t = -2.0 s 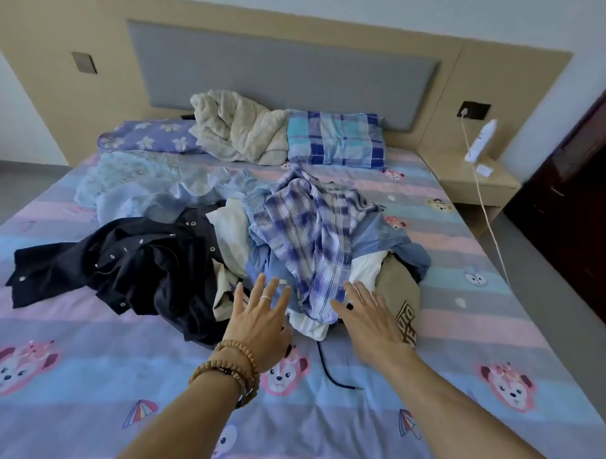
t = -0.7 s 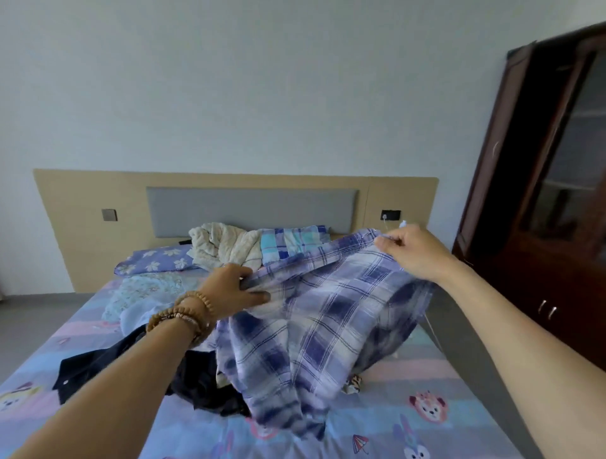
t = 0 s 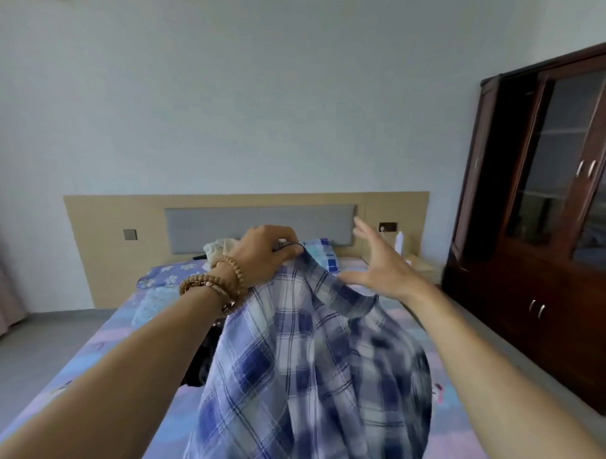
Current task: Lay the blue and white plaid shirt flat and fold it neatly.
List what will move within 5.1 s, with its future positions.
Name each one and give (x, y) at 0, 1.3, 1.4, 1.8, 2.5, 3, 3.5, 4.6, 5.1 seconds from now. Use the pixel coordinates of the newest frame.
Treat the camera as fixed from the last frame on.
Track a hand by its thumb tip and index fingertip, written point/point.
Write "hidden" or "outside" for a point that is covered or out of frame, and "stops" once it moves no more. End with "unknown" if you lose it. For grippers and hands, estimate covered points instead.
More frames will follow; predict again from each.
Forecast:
blue and white plaid shirt: (312, 364) (283, 375) (282, 380) (305, 414) (381, 453) outside outside outside outside
left hand: (300, 245)/(295, 252) (271, 299)/(274, 298) (274, 309)/(260, 318) (262, 357)/(236, 350) (352, 410)/(347, 402) (315, 444)/(291, 451) (261, 412)/(252, 426) (159, 458)/outside outside/(125, 446)
right hand: (340, 276)/(349, 231) (322, 266)/(314, 272) (327, 266)/(312, 267) (352, 318)/(354, 322) (405, 353)/(381, 350) (518, 408)/(513, 401) (325, 433)/(315, 420) (201, 433)/(189, 411) (174, 440)/(180, 420)

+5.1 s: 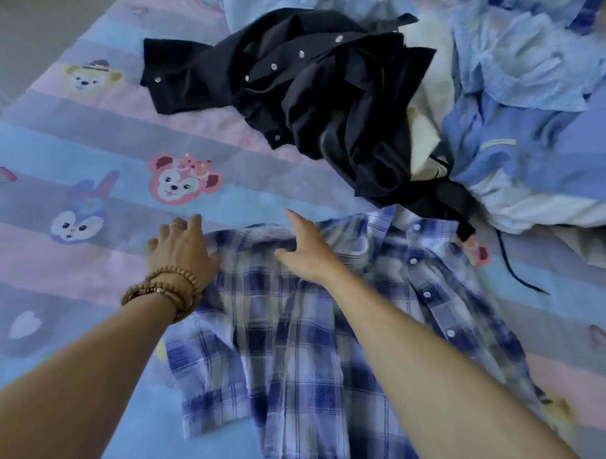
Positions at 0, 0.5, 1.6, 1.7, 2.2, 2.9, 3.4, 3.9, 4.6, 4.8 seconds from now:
blue and white plaid shirt: (327, 350) (319, 337) (403, 365) (394, 362) (377, 366) (384, 389) (383, 393) (397, 400) (441, 423) (432, 405)
left hand: (216, 253)/(197, 221) (497, 369)/(502, 331) (586, 404)/(570, 369) (575, 429)/(558, 424) outside outside outside outside outside outside
right hand: (281, 249)/(288, 213) (515, 402)/(524, 399) outside outside outside outside outside outside outside outside

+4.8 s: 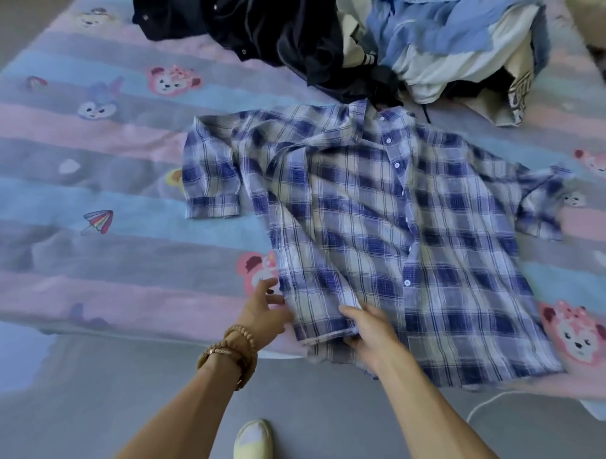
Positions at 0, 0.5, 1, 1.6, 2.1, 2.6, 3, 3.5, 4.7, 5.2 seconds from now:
blue and white plaid shirt: (383, 237) (383, 239) (377, 231) (372, 232) (370, 239) (366, 241) (366, 241) (366, 213) (379, 178) (378, 181)
left hand: (292, 312)/(277, 284) (328, 275)/(338, 283) (302, 316)/(303, 292) (250, 338)/(263, 322) (238, 340)/(246, 333) (304, 260)/(306, 248) (337, 204)/(339, 201) (358, 119)/(365, 105) (359, 83)/(362, 63) (378, 108)/(377, 108)
right hand: (336, 312)/(336, 306) (366, 273)/(328, 283) (409, 311)/(407, 317) (391, 327)/(398, 346) (383, 359)/(395, 378) (376, 267)/(384, 262) (370, 242)/(374, 241) (401, 117)/(400, 110) (406, 93)/(410, 77) (390, 100)/(387, 102)

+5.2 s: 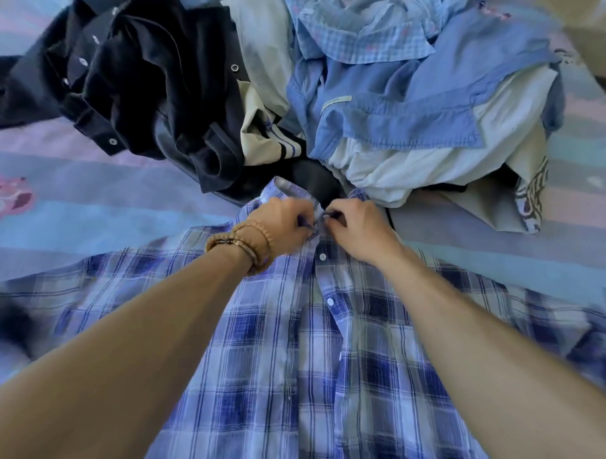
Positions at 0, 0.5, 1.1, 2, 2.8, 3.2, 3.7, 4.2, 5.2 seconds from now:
blue and white plaid shirt: (312, 355) (309, 379) (288, 442) outside outside outside outside outside (284, 442)
left hand: (307, 229)/(306, 228) (296, 255)/(298, 241) (327, 428)/(317, 429) outside outside outside outside (47, 392)/(49, 336) (153, 341)/(163, 278)
right hand: (327, 216)/(323, 215) (346, 246)/(348, 213) (402, 442)/(391, 442) outside outside outside outside/(30, 369) (233, 388)/(214, 407) (312, 386)/(352, 345)

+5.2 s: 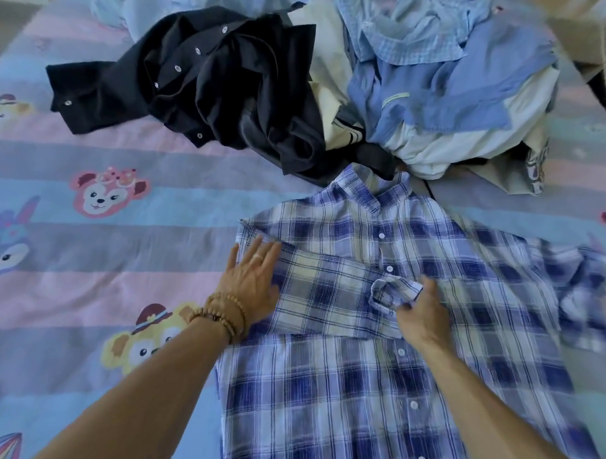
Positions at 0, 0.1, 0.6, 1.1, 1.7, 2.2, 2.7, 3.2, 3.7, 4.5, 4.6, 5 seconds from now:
blue and white plaid shirt: (388, 341) (385, 341) (374, 325) (383, 307) (407, 304) (418, 313) (483, 335) (400, 348) (404, 349) (435, 341) (423, 347) (406, 370)
left hand: (281, 284)/(281, 238) (278, 260)/(279, 223) (262, 247)/(250, 219) (428, 271)/(432, 237) (484, 278)/(474, 227) (503, 304)/(478, 246) (506, 263)/(527, 298) (386, 255)/(360, 278) (419, 283)/(392, 264) (543, 316)/(503, 284) (515, 309)/(477, 282) (419, 349)/(396, 333)
right hand: (399, 306)/(422, 277) (392, 298)/(414, 264) (342, 291)/(365, 259) (496, 243)/(501, 234) (520, 253)/(527, 241) (592, 313)/outside (567, 270)/(561, 281) (503, 324)/(500, 289) (532, 276)/(529, 286) (509, 243)/(512, 223) (490, 267)/(481, 240) (425, 269)/(412, 246)

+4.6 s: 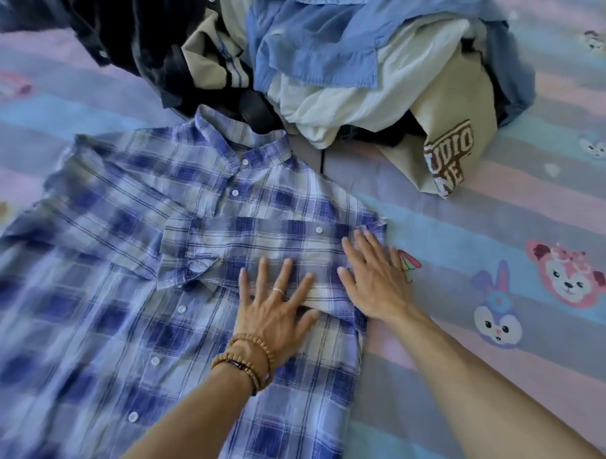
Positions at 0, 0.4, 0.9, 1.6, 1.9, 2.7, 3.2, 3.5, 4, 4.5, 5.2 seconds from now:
blue and white plaid shirt: (185, 308) (141, 320) (99, 299) (124, 363) (178, 357) (174, 337) (159, 365) (173, 380) (205, 369) (204, 355) (174, 346)
left hand: (319, 306)/(311, 269) (156, 301)/(164, 284) outside outside (66, 458)/outside (122, 370)/(28, 358) outside outside (331, 423)/(311, 426) outside outside
right hand: (343, 261)/(352, 231) (240, 233)/(247, 208) (53, 207)/outside (160, 220)/(153, 223) (213, 246)/(189, 227) (124, 237)/(127, 198) (35, 438)/(58, 362) outside/(30, 448) (373, 318)/(350, 293) (352, 280)/(346, 280) (191, 250)/(193, 245)

